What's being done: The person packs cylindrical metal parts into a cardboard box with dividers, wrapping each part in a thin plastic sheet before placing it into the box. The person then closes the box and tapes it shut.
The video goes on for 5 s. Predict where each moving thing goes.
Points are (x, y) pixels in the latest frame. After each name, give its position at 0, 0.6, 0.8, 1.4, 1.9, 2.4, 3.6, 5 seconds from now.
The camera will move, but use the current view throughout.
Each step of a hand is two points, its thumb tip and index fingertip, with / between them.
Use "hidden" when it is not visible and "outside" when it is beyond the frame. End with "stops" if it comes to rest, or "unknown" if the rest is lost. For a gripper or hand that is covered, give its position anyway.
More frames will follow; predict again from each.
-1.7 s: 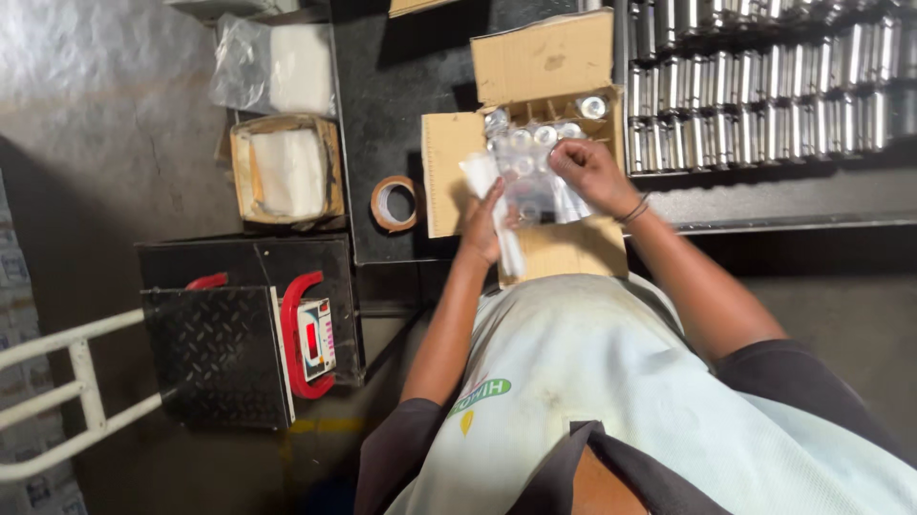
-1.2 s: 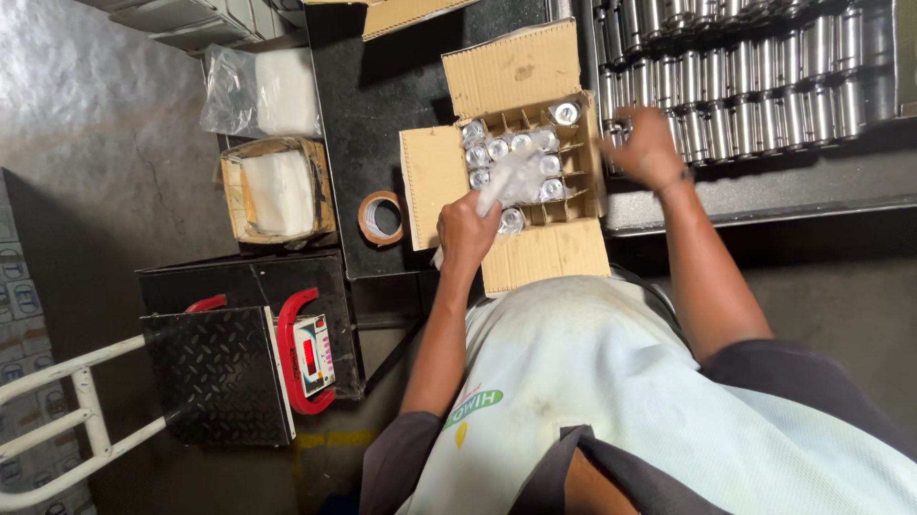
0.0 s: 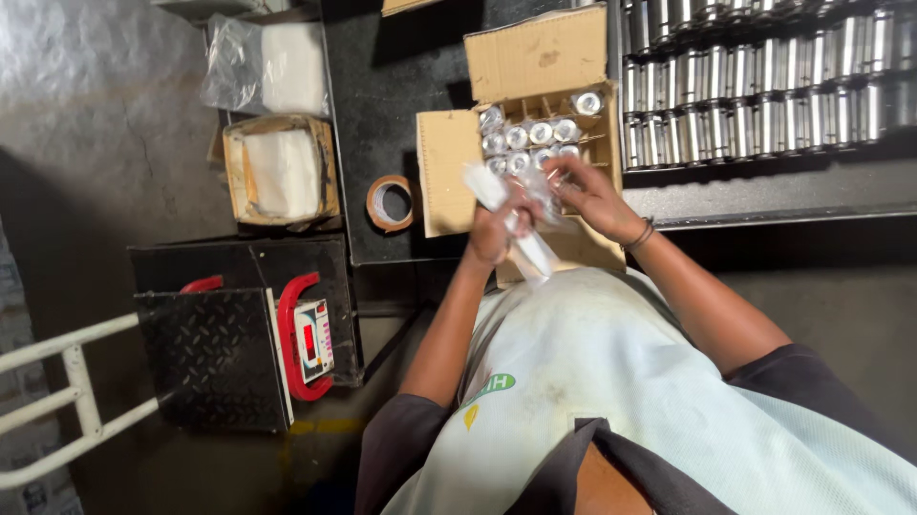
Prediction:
folded bundle of plastic sheets: (509, 217) (488, 230) (486, 220) (530, 177) (518, 186) (491, 197) (513, 215) (529, 221)
metal cylinder: (542, 193) (521, 118) stops
metal cylinder: hidden hidden hidden hidden hidden hidden (574, 225) (551, 116)
clear plastic sheet: (536, 193) (521, 116) (521, 116) hidden hidden hidden hidden hidden
clear plastic sheet: hidden hidden hidden (553, 193) (565, 184) (536, 167) (565, 218) (548, 114)
left hand: (521, 194)/(526, 193) (492, 213)/(497, 201) (488, 200)/(494, 188) (545, 189)/(536, 183) (542, 190)/(529, 198) (528, 186)/(514, 184) (525, 185)/(531, 197) (514, 194)/(521, 178)
right hand: (554, 192)/(540, 186) (524, 145)/(524, 87) (525, 136)/(527, 106) (558, 206)/(557, 177) (593, 167)/(589, 139) (616, 157)/(626, 131) (574, 201)/(558, 199) (535, 195)/(545, 190)

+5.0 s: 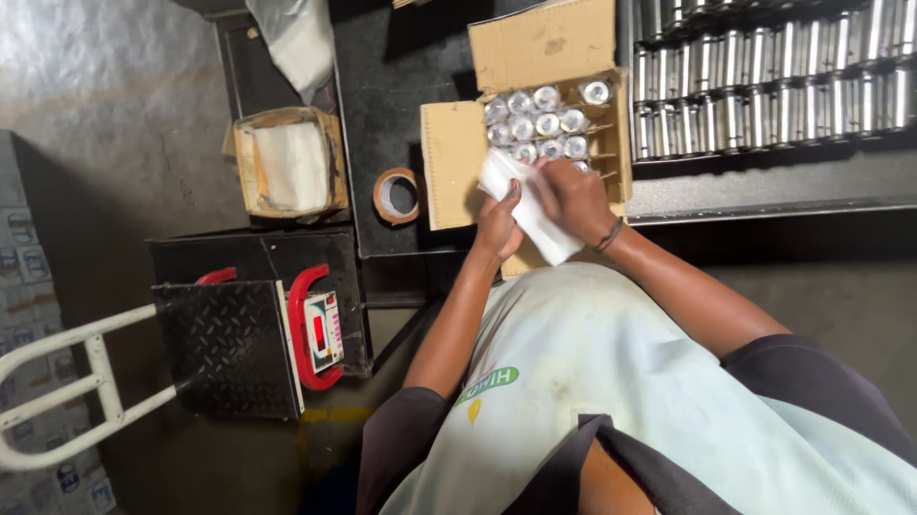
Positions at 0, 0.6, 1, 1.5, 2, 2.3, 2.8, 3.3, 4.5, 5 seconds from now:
folded bundle of plastic sheets: (527, 207) (505, 175) (517, 172) (511, 206) (503, 222) (510, 208) (536, 181) (518, 177) (518, 217) (537, 210)
metal cylinder: hidden (667, 116) (633, 113) (567, 166) (574, 95) stops
clear plastic sheet: hidden (532, 161) (561, 155) (560, 174) (574, 108) (571, 96) hidden hidden hidden hidden
clear plastic sheet: hidden hidden hidden hidden hidden hidden (571, 183) (560, 156) hidden hidden
left hand: (513, 180)/(520, 164) (525, 176)/(516, 176) (538, 165)/(531, 173) (510, 158)/(519, 169) (511, 192)/(520, 186) (502, 179)/(509, 164) (549, 179)/(543, 170) (537, 170)/(525, 180) (515, 193)/(513, 178) (560, 183)/(560, 181)
right hand: (533, 180)/(544, 175) (626, 124)/(666, 79) (650, 108)/(640, 134) (571, 163)/(566, 147) (556, 101)/(583, 74) (526, 183)/(535, 175) (577, 181)/(581, 137) outside/(684, 28) (552, 214)/(560, 194) (571, 186)/(562, 146)

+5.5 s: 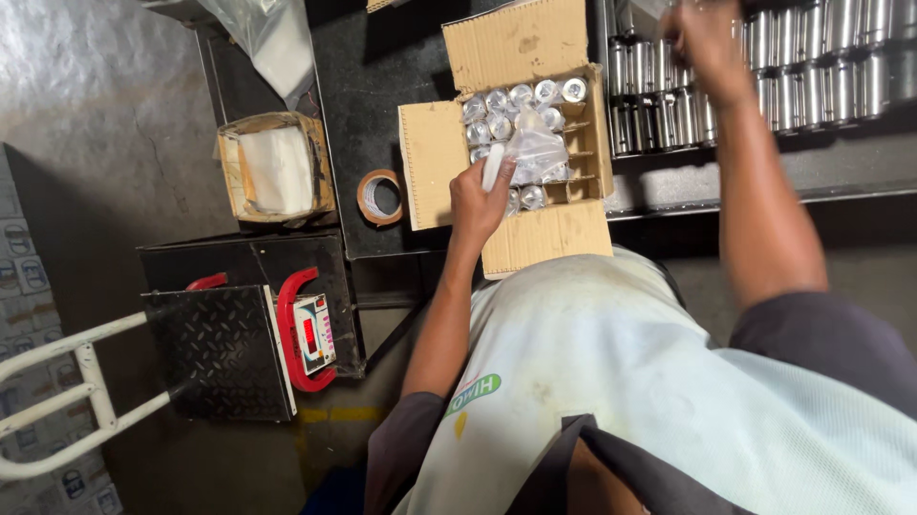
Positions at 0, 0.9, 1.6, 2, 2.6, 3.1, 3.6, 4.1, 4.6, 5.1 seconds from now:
folded bundle of plastic sheets: (491, 169) (505, 219) (516, 169) (504, 170) (506, 205) (516, 205) (538, 201) (524, 173) (515, 201) (499, 224)
metal cylinder: (652, 9) (556, 194) stops
metal cylinder: hidden hidden hidden (694, 6) (601, 185) (595, 187) (589, 188) stops
metal cylinder: hidden hidden hidden hidden hidden hidden hidden (793, 45) (563, 187) (584, 166)
clear plastic sheet: (534, 147) (561, 197) hidden hidden hidden hidden hidden hidden hidden hidden
clear plastic sheet: hidden hidden (550, 163) (539, 156) (567, 179) hidden hidden hidden hidden hidden
clear plastic sheet: hidden hidden hidden hidden hidden hidden (572, 210) (569, 155) (555, 192) (584, 169)
left hand: (512, 157)/(501, 176) (519, 191)/(523, 186) (533, 175)/(527, 160) (527, 162)/(516, 174) (507, 162)/(519, 175) (515, 179)/(517, 165) (564, 179)/(563, 177) (546, 169)/(534, 180) (525, 164)/(531, 159) (506, 180)/(507, 189)
right hand: (669, 8)/(676, 29) (568, 225)/(577, 168) (561, 150)/(572, 88) outside/(703, 12) (595, 196)/(595, 170) (560, 200)/(562, 174) (570, 186)/(567, 150) (774, 15)/(788, 42) (574, 194)/(571, 180) (589, 170)/(586, 148)

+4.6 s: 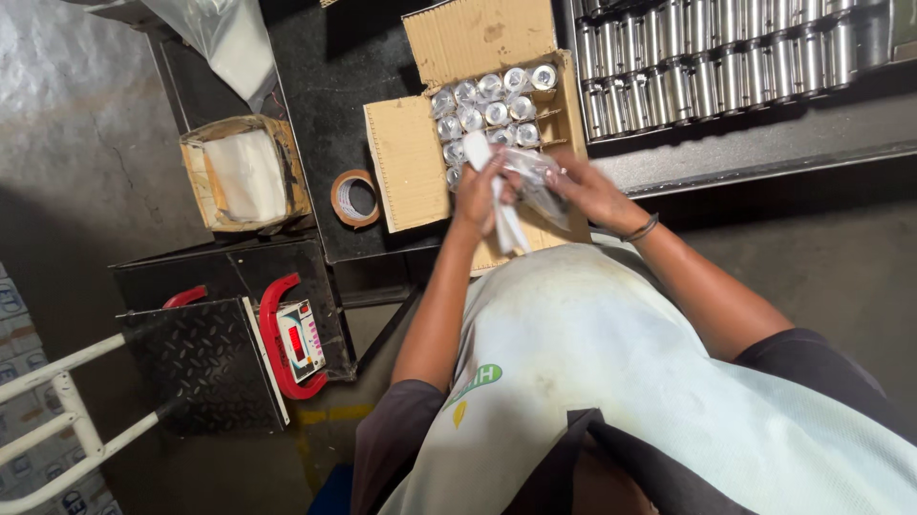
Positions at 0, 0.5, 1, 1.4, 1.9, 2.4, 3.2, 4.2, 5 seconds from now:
folded bundle of plastic sheets: (494, 192) (480, 216) (480, 218) (494, 190) (532, 187) (516, 159) (484, 204) (489, 198) (504, 154)
metal cylinder: (542, 175) (558, 153) stops
metal cylinder: hidden hidden hidden hidden hidden outside (541, 122) hidden (559, 133)
clear plastic sheet: (534, 180) (563, 154) (556, 154) hidden hidden hidden hidden hidden hidden
clear plastic sheet: hidden hidden hidden hidden (561, 187) (553, 136) (536, 118) hidden hidden
clear plastic sheet: hidden hidden hidden hidden hidden hidden hidden (531, 159) (517, 118)
left hand: (502, 154)/(508, 147) (484, 171)/(486, 180) (484, 182)/(486, 184) (482, 158)/(493, 147) (559, 167)/(552, 159) (537, 154)/(530, 154) (479, 152)/(487, 165) (501, 150)/(506, 148) (523, 144)/(518, 154)
right hand: (553, 181)/(549, 167) (568, 155)/(563, 132) (565, 163)/(555, 135) (522, 180)/(528, 153) (564, 187)/(538, 143) outside/(793, 2) (548, 136)/(549, 110) (541, 142)/(547, 143) unknown

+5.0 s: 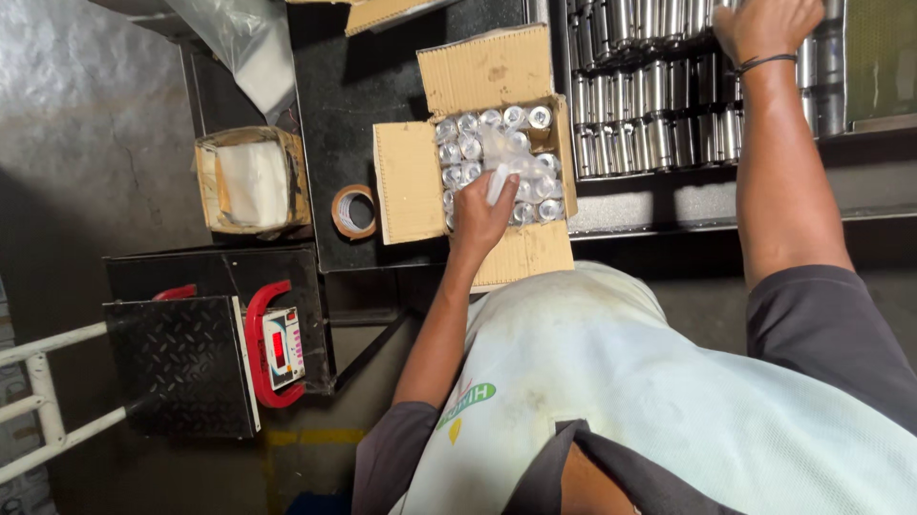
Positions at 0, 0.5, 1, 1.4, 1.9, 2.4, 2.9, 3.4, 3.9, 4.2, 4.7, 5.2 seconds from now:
cardboard box with dividers: (502, 167) (502, 167) (502, 167) (513, 169) (521, 168) (490, 229) (476, 234) (482, 233) (499, 230) stops
brown tape roll: (355, 212) (355, 212) (355, 212) (355, 212) (355, 212) (355, 212) (355, 212) (355, 212) (355, 212) (359, 216) (491, 215) (487, 217)
folded bundle of plastic sheets: (497, 185) (506, 182) (464, 228) (448, 240) (474, 246) (400, 219) (395, 242) (439, 239) (482, 265) (446, 279) (487, 270) (452, 278)
metal cylinder: hidden (581, 179) (568, 238) (553, 145) (553, 145) (553, 145) hidden hidden hidden hidden hidden hidden
clear plastic sheet: (512, 153) (519, 156) (546, 243) (557, 149) hidden hidden hidden hidden hidden hidden hidden hidden
left hand: (515, 177)/(511, 186) (526, 176)/(526, 180) (482, 195)/(485, 201) (459, 237)/(455, 244) (491, 225)/(490, 228) (447, 244)/(385, 198) (434, 228)/(428, 196) (465, 217)/(469, 186) (505, 255)/(499, 225) (514, 242)/(508, 227) (518, 258)/(501, 228) (516, 255)/(501, 223)

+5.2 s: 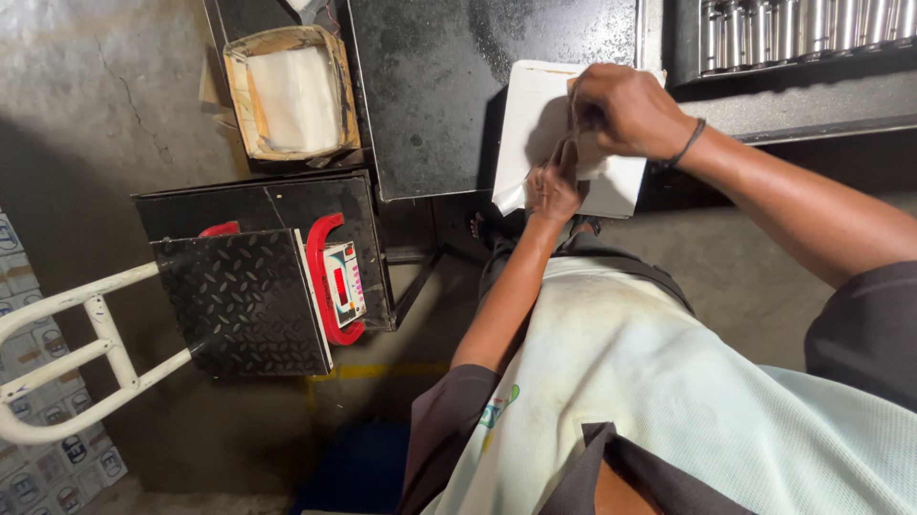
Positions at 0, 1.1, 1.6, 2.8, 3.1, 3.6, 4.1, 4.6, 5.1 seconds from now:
cardboard box with dividers: (576, 139) (578, 141) (571, 141) (571, 139) (571, 139) (571, 139) (571, 139) (580, 133) (482, 179)
brown tape roll: (585, 114) (569, 134) hidden (550, 222) (550, 230) (557, 231) (464, 228) (422, 145) (422, 145)
folded bundle of plastic sheets: (516, 197) (528, 188) hidden (450, 282) (430, 299) (407, 299) (412, 286) (522, 252) (490, 263)
left hand: (590, 169)/(576, 131) (596, 183)/(559, 185) (570, 192)/(561, 172) (463, 276)/(456, 273) (444, 291)/(439, 289) (421, 292)/(416, 291) (423, 277)/(428, 276) (523, 185)/(529, 198) (505, 258)/(520, 264)
right hand: (596, 117)/(584, 98) (503, 89)/(535, 66) (508, 82)/(537, 65) (546, 201)/(543, 208) (553, 203)/(546, 209) (569, 203)/(569, 205) (466, 242)/(474, 223) (650, 76)/(647, 56) (510, 44)/(494, 77)

